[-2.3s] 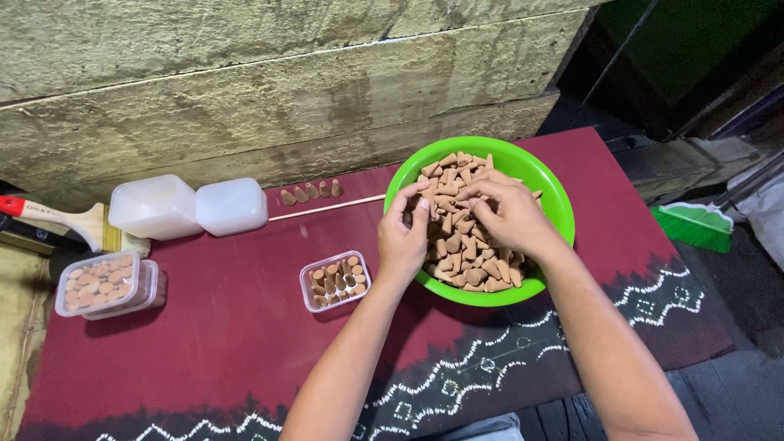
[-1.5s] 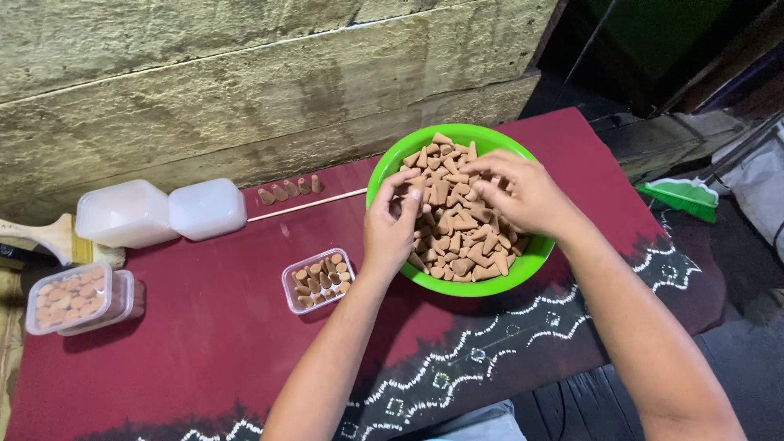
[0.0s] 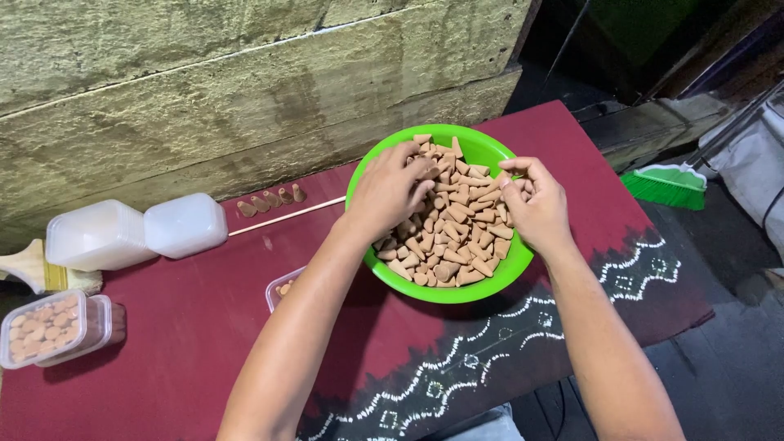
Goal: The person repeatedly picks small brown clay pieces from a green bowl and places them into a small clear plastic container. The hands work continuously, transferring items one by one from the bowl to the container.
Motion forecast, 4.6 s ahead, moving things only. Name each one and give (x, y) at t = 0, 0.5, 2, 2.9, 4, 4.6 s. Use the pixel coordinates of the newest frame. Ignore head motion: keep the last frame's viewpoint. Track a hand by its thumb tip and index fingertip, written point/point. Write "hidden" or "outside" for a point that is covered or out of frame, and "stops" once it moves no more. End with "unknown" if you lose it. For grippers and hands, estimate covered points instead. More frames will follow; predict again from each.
brown clay cone: (505, 179) (505, 176) (508, 181) (499, 180) (365, 182) (358, 185)
left hand: (432, 185)/(432, 165) (441, 205)/(424, 172) (458, 249)/(465, 225) (476, 224)/(473, 204) (364, 194)/(365, 170) (360, 196)/(359, 175)
right hand: (509, 183)/(504, 167) (517, 174)/(510, 157) (519, 181)/(509, 168) (510, 185)/(505, 165) (470, 204)/(462, 194) (418, 198)/(410, 186)

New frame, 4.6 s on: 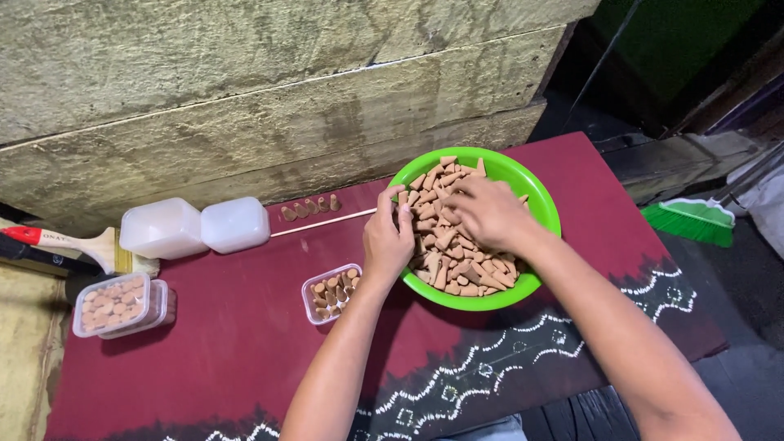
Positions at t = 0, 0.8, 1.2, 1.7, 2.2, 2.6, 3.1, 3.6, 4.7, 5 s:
brown clay cone: (402, 198) (397, 197) (397, 198) (392, 189) (419, 186) (422, 188) (424, 188) (423, 189) (411, 189) (409, 189)
brown clay cone: hidden hidden hidden hidden hidden hidden (460, 172) (447, 191) hidden hidden
left hand: (403, 209)/(403, 189) (398, 207)/(397, 186) (400, 208)/(397, 187) (392, 194)/(390, 180) (422, 192)/(423, 172) (424, 194)/(427, 175) (424, 194)/(427, 174) (423, 191)/(429, 173) (407, 186)/(413, 170) (404, 189)/(411, 174)
right hand: (455, 214)/(447, 203) (439, 243)/(432, 226) (452, 241)/(455, 227) (453, 246)/(446, 227) (475, 173)/(467, 164) (465, 200)/(459, 188) (467, 180)/(473, 165) (451, 189)/(450, 173) (441, 210)/(433, 194) (432, 203)/(427, 195)

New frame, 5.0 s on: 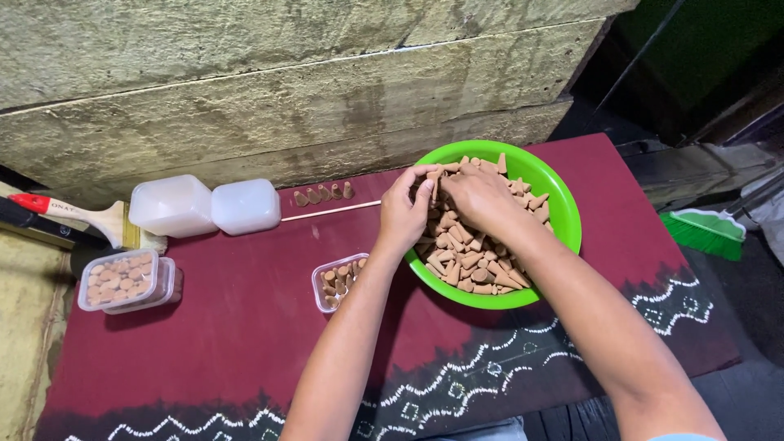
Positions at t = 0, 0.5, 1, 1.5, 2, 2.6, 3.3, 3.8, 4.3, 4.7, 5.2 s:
brown clay cone: (434, 181) (434, 182) (440, 183) (441, 187) (440, 189) (444, 188) (444, 191) (444, 189) (441, 184) (435, 184) (415, 178)
left hand: (429, 181)/(437, 165) (429, 182)/(437, 166) (435, 185)/(444, 168) (436, 186)/(446, 171) (437, 188)/(445, 172) (440, 189)/(448, 175) (440, 192)/(448, 179) (439, 191)/(447, 178) (436, 191)/(443, 177) (431, 187)/(437, 172) (410, 179)/(414, 164)
right hand: (451, 198)/(446, 189) (462, 207)/(464, 205) (464, 184)/(464, 166) (473, 263)/(455, 226) (463, 213)/(457, 204) (518, 241)/(521, 218) (451, 280)/(438, 248) (481, 209)/(480, 176) (485, 270)/(483, 261) (489, 261)/(490, 249) (436, 210)/(434, 196)

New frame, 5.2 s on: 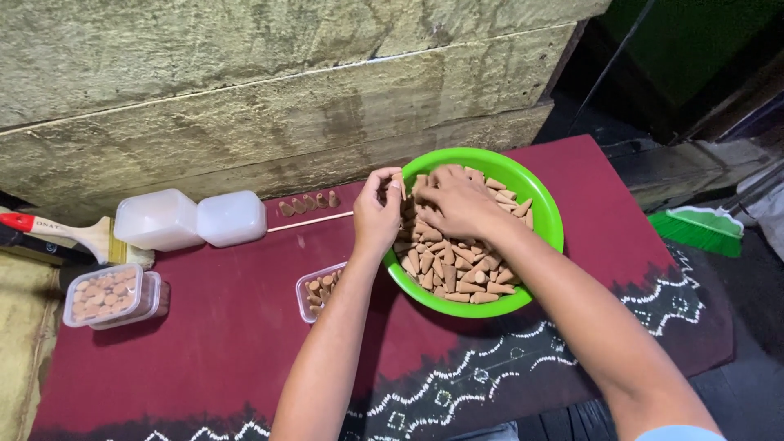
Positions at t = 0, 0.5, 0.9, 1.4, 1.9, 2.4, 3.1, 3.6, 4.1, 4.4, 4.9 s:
brown clay cone: (399, 183) (408, 184) (407, 184) (413, 190) (415, 187) (416, 184) (419, 189) (417, 188) (423, 191) (432, 197) (442, 205)
left hand: (394, 184)/(398, 169) (405, 186)/(408, 173) (403, 187)/(409, 173) (410, 194)/(416, 181) (412, 192)/(418, 179) (415, 190)/(420, 177) (416, 193)/(423, 179) (415, 193)/(420, 179) (421, 196)/(427, 180) (429, 198)/(436, 182) (438, 204)/(443, 189)
right hand: (423, 214)/(421, 200) (481, 226)/(474, 214) (422, 277)/(409, 242) (453, 224)/(449, 206) (484, 230)/(489, 198) (419, 269)/(421, 241) (467, 289)/(449, 270) (475, 231)/(475, 227) (477, 217)/(477, 213) (464, 206)/(456, 180) (456, 202)/(451, 184)

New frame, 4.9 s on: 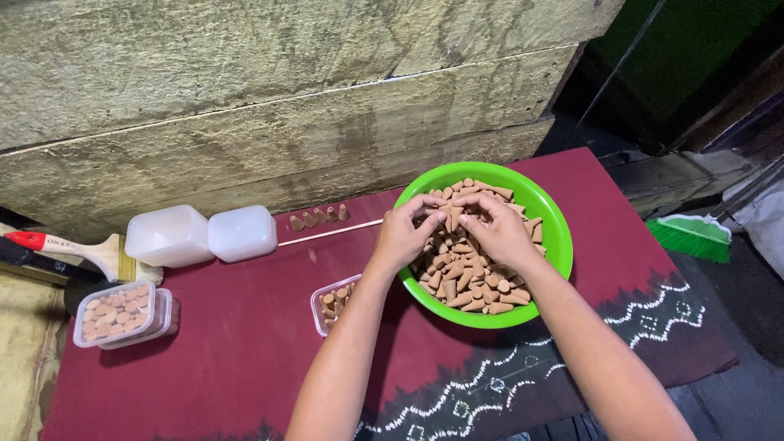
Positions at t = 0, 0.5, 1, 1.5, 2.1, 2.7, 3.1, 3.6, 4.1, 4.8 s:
brown clay cone: (456, 217) (467, 204) hidden hidden hidden hidden hidden hidden hidden hidden
right hand: (460, 212)/(454, 195) (474, 214)/(470, 190) (487, 238)/(481, 213) (445, 293)/(437, 257) (460, 251)/(456, 242) (507, 280)/(506, 275) (508, 302)/(511, 286) (486, 234)/(484, 232) (497, 218)/(493, 199) (491, 290)/(488, 287)

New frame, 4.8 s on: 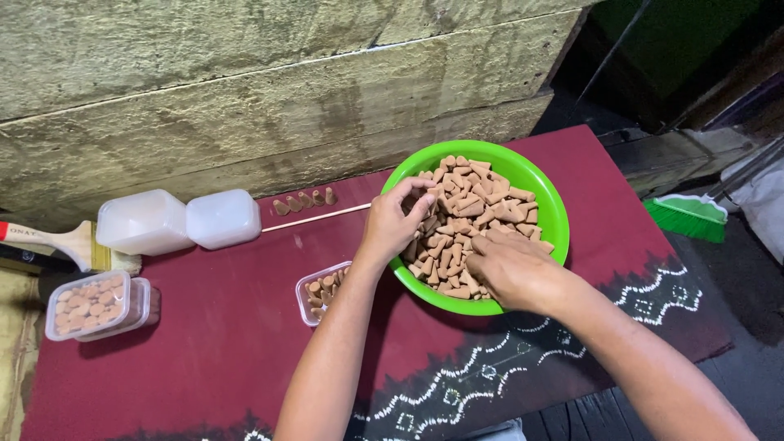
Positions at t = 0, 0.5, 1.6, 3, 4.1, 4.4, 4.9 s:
brown clay cone: hidden hidden hidden hidden (447, 204) (459, 188) hidden
left hand: (432, 196)/(436, 180) (433, 197)/(438, 182) (430, 195)/(434, 179) (433, 200)/(438, 186) (436, 203)/(441, 188) (432, 199)/(435, 183) (421, 190)/(421, 176)
right hand: (485, 276)/(482, 273) (469, 198)/(467, 178) (499, 232)/(484, 201) (461, 213)/(457, 199) (452, 202)/(451, 187) (463, 197)/(461, 180) (465, 227)/(457, 227)

